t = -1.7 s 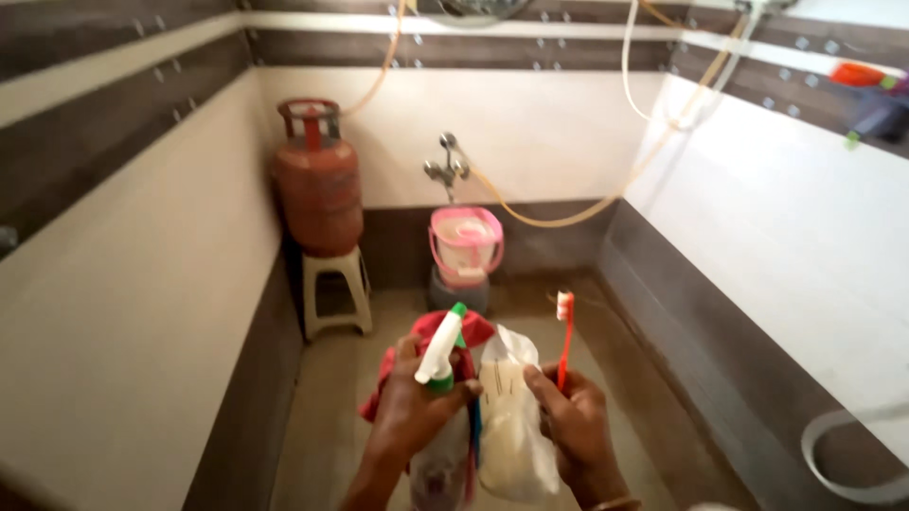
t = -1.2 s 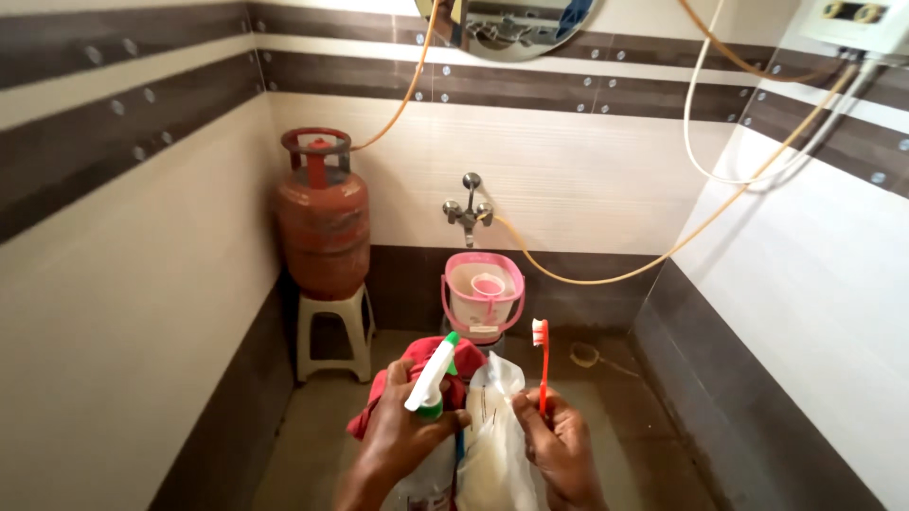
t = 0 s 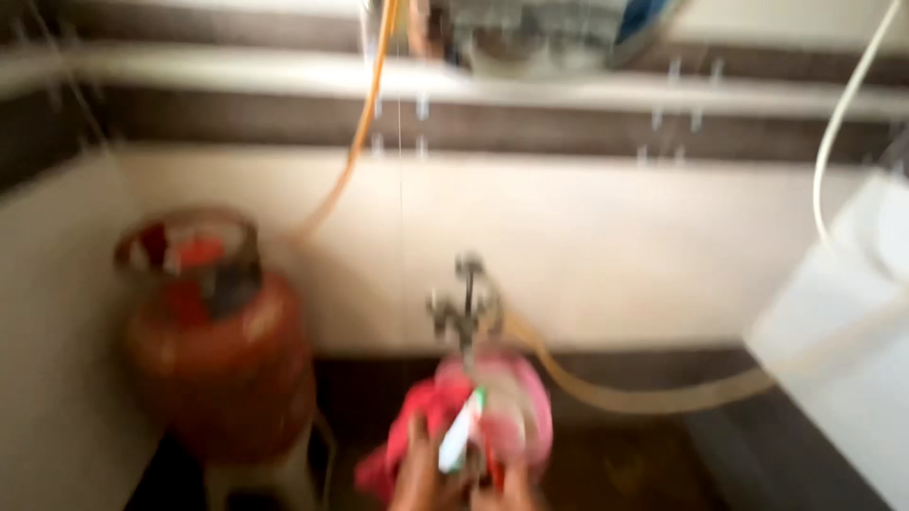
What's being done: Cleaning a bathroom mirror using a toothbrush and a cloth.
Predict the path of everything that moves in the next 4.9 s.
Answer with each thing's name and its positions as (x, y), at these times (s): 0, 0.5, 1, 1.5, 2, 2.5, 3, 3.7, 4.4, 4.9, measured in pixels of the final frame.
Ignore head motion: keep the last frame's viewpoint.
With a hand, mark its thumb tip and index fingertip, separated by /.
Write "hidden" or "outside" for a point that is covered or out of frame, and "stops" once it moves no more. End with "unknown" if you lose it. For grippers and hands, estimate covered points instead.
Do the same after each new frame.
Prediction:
red toothbrush: hidden hidden (520, 346) (528, 332) (517, 366) (531, 371) (476, 255) (97, 240) (276, 215) (325, 142)
red cloth: (420, 426) (438, 356) (447, 318) (428, 324) (443, 322) (435, 322) (362, 368) (263, 394) (239, 288) (293, 226)
spray bottle with white and green nozzle: (459, 447) (504, 380) (529, 343) (511, 344) (511, 377) (509, 380) hidden hidden hidden hidden
plastic pack of white tissues: hidden hidden hidden (537, 394) (536, 421) (536, 428) (434, 318) (157, 224) (173, 203) (173, 203)

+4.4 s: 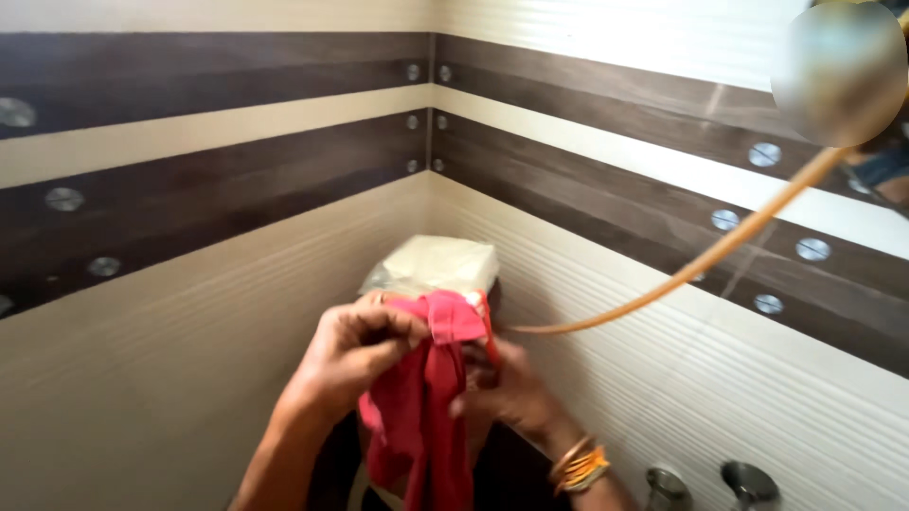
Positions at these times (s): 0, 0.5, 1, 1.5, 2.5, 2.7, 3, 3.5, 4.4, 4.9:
red toothbrush: (489, 341) (591, 276) (559, 301) (629, 334) outside outside outside outside outside outside
red cloth: (423, 390) (508, 349) (512, 362) (506, 373) (562, 324) (562, 324) (562, 324) (562, 324) (562, 324) hidden
left hand: (414, 346)/(426, 336) (529, 237)/(544, 218) (525, 307)/(541, 289) (559, 319)/(554, 320) outside outside outside outside outside outside
right hand: (460, 393)/(451, 335) (544, 283)/(540, 279) (537, 315)/(533, 318) (640, 362)/(616, 359) outside outside outside outside outside outside

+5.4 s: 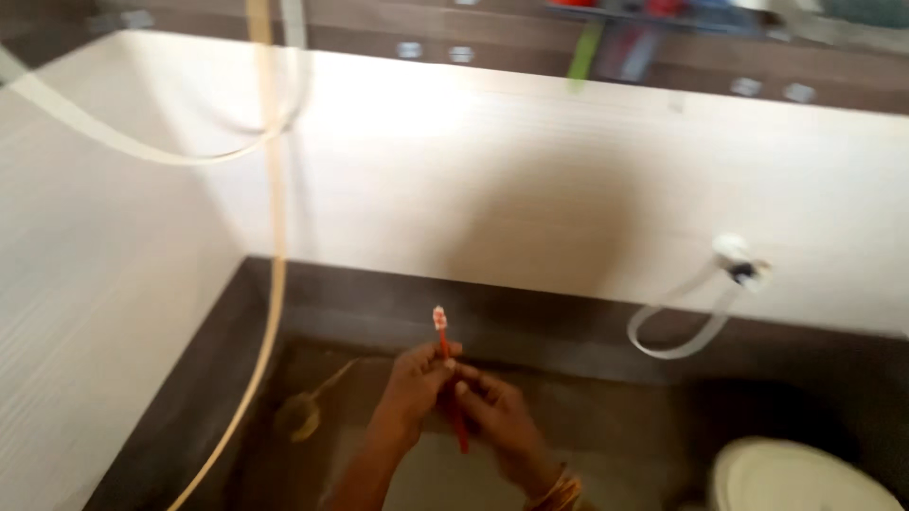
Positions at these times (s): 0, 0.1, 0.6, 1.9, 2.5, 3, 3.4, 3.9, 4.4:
red toothbrush: (450, 379) (482, 365) (640, 339) (666, 288) (564, 262) (516, 265) (545, 276) (597, 271) (660, 273)
white hand sprayer with hose: (753, 278) (753, 278) (753, 278) (746, 260) (609, 242) (569, 243) (577, 236) (636, 244) (673, 269)
left hand: (449, 364)/(457, 355) (487, 346)/(494, 337) (652, 327)/(658, 325) (671, 282)/(671, 281) (565, 251)/(562, 248) (525, 254)/(519, 251) (554, 265)/(550, 262) (607, 252)/(610, 261) (674, 257)/(671, 265)
right hand: (464, 386)/(450, 375) (521, 381)/(516, 369) (742, 334)/(743, 331) (744, 264)/(753, 257) (621, 237)/(605, 241) (580, 240)/(568, 254) (588, 234)/(578, 250) (637, 243)/(631, 248) (728, 247)/(723, 264)

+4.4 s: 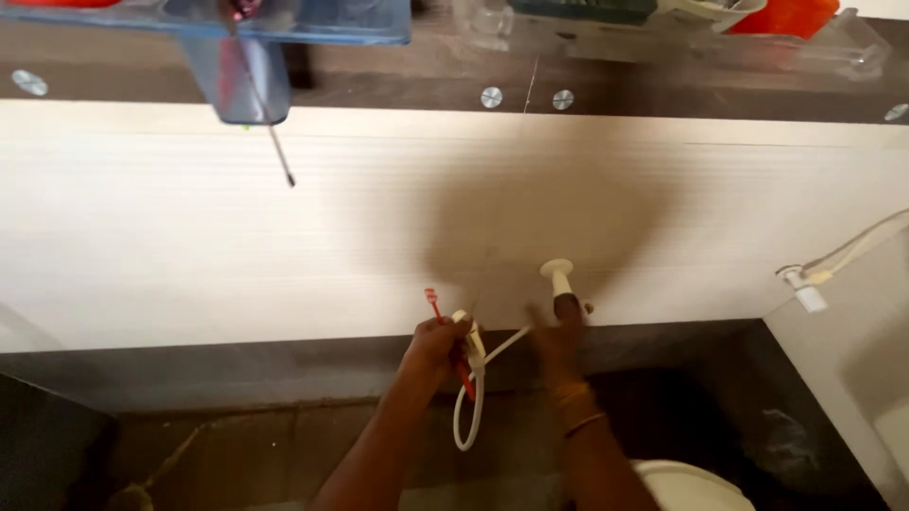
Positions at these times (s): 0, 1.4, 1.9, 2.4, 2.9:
red toothbrush: (452, 343) (237, 354) (242, 374) (295, 360) (395, 367)
white hand sprayer with hose: (469, 335) (288, 349) (267, 385) (343, 355) (596, 314)
left hand: (468, 319)/(465, 330) (230, 344)/(250, 349) (225, 346)/(242, 347) (285, 330)/(298, 331) (387, 343)/(397, 342)
right hand: (533, 299)/(536, 314) (306, 355)/(303, 366) (288, 392)/(289, 400) (359, 359)/(353, 375) (590, 322)/(602, 312)

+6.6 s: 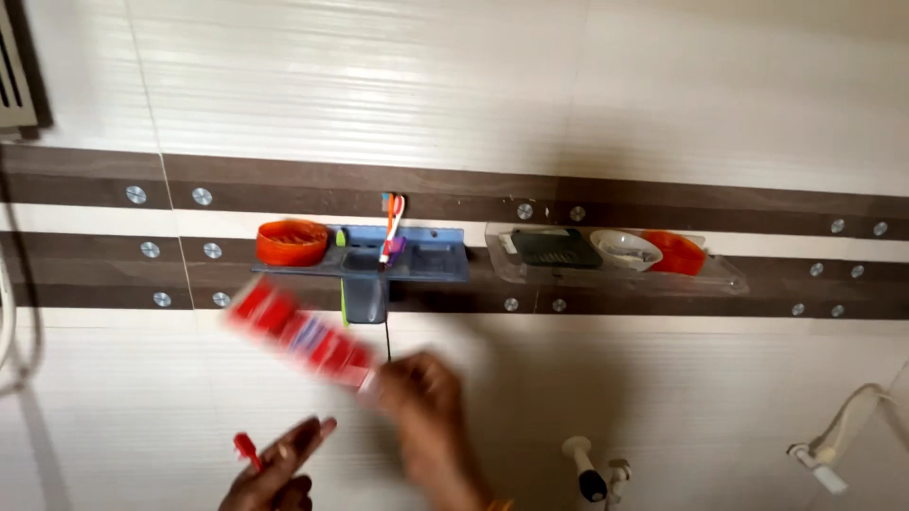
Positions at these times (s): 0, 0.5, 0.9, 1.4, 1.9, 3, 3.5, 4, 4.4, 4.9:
red toothbrush: (259, 468) (264, 456) (298, 442) (302, 458) (272, 483) (326, 490) (370, 470) (426, 445) (368, 487) outside
red toothpaste tube: (304, 335) (300, 416) (327, 403) (400, 200) (435, 168) (468, 270) (464, 248) stops
small silver sachet: (626, 254) (626, 254) (626, 254) (626, 254) (626, 254) (626, 254) (663, 253) (583, 297) (379, 428) (329, 493)
left hand: (280, 435)/(314, 417) (299, 438)/(316, 429) (333, 428)/(349, 446) (329, 438)/(339, 436) (310, 472)/(313, 468) (361, 483)/(362, 479) unknown
right hand: (385, 371)/(389, 369) (340, 465)/(346, 475) (368, 454)/(372, 456) (449, 224)/(460, 219) (450, 197)/(475, 196) (522, 289)/(520, 259) (681, 260)/(677, 243) (612, 291)/(616, 281) (414, 451)/(387, 444) (309, 468)/(312, 480)

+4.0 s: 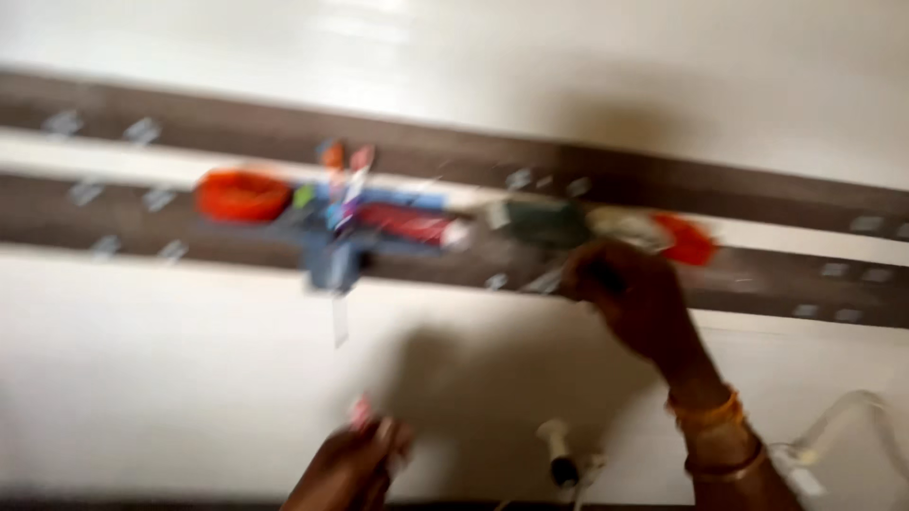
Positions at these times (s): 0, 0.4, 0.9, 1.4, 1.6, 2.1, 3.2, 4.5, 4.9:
red toothbrush: (361, 433) (278, 483) outside outside outside outside outside outside outside
small silver sachet: (545, 282) (267, 439) outside (200, 483) (205, 479) (227, 489) (179, 467) (164, 501) (181, 468)
left hand: (393, 458)/(416, 473) (289, 413)/(296, 426) (208, 465)/(214, 498) (212, 464)/(219, 490) (217, 468)/(225, 493) (242, 463)/(245, 485) (230, 508)/(249, 491) (186, 457)/(188, 463) outside/(226, 493)
right hand: (576, 279)/(581, 267) (333, 447)/(300, 438) (215, 457)/(220, 470) (233, 472)/(245, 490) (241, 461)/(239, 475) (258, 472)/(253, 493) (215, 454)/(218, 459) (201, 462)/(192, 461) (210, 434)/(221, 444)

